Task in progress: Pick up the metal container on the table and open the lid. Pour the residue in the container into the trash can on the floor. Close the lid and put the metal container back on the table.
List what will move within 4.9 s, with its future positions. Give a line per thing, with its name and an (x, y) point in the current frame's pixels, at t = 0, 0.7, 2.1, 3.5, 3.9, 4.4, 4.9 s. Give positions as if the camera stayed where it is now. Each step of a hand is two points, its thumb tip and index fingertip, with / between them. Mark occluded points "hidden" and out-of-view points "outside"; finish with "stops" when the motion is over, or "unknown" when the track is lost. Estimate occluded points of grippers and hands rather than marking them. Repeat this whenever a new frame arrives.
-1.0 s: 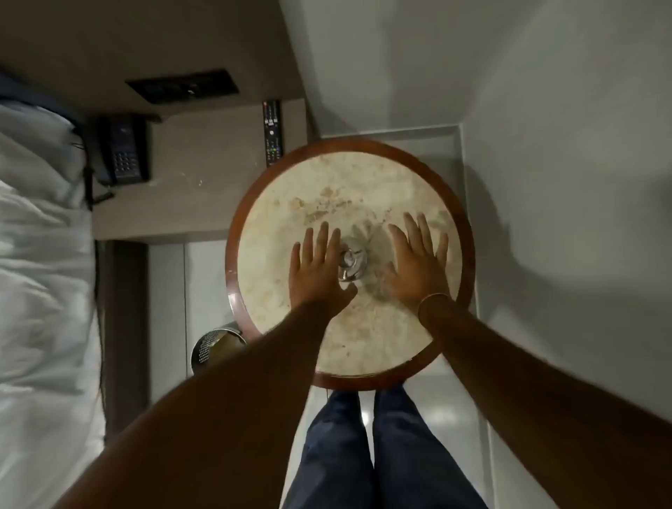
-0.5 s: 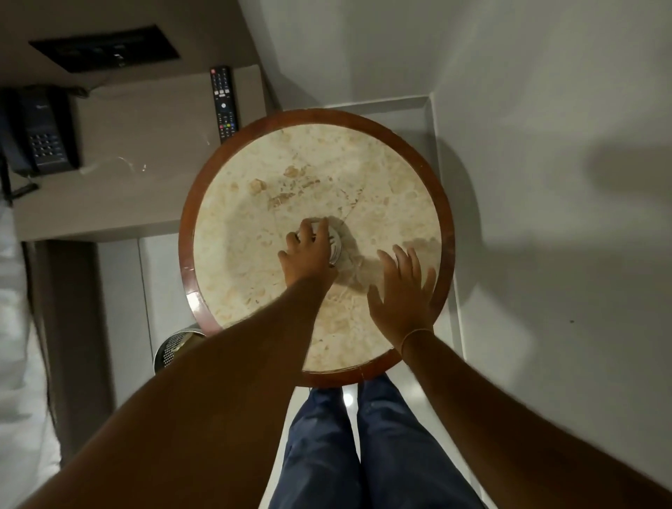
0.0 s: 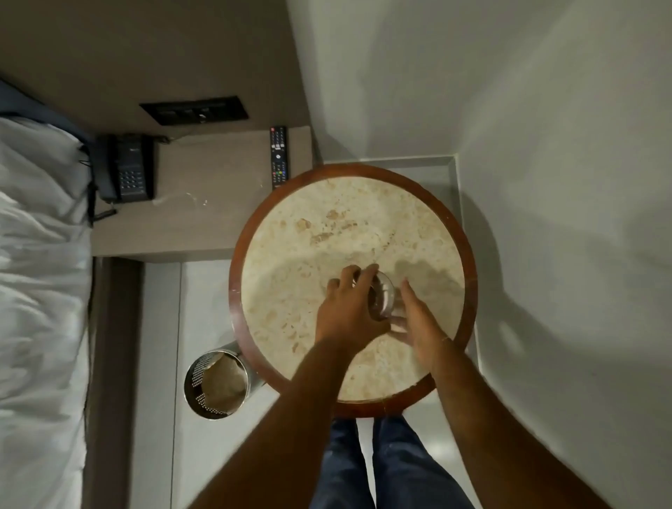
round metal container: (378, 297) (300, 364) (203, 401) (199, 383) (256, 365) (355, 329) (359, 289)
shiny metal lid with center hole: (371, 295) (264, 397) outside (176, 471) (234, 383) (351, 330) (356, 287)
left hand: (389, 323)/(372, 264) (296, 403)/(250, 363) (230, 506)/outside (196, 458)/(156, 455) (260, 394)/(215, 357) (373, 348)/(345, 299) (373, 313)/(362, 264)
right hand: (398, 280)/(378, 292) (288, 332)/(275, 351) (184, 412)/(200, 398) (184, 364)/(187, 378) (235, 348)/(240, 360) (383, 321)/(364, 334) (407, 327)/(399, 339)

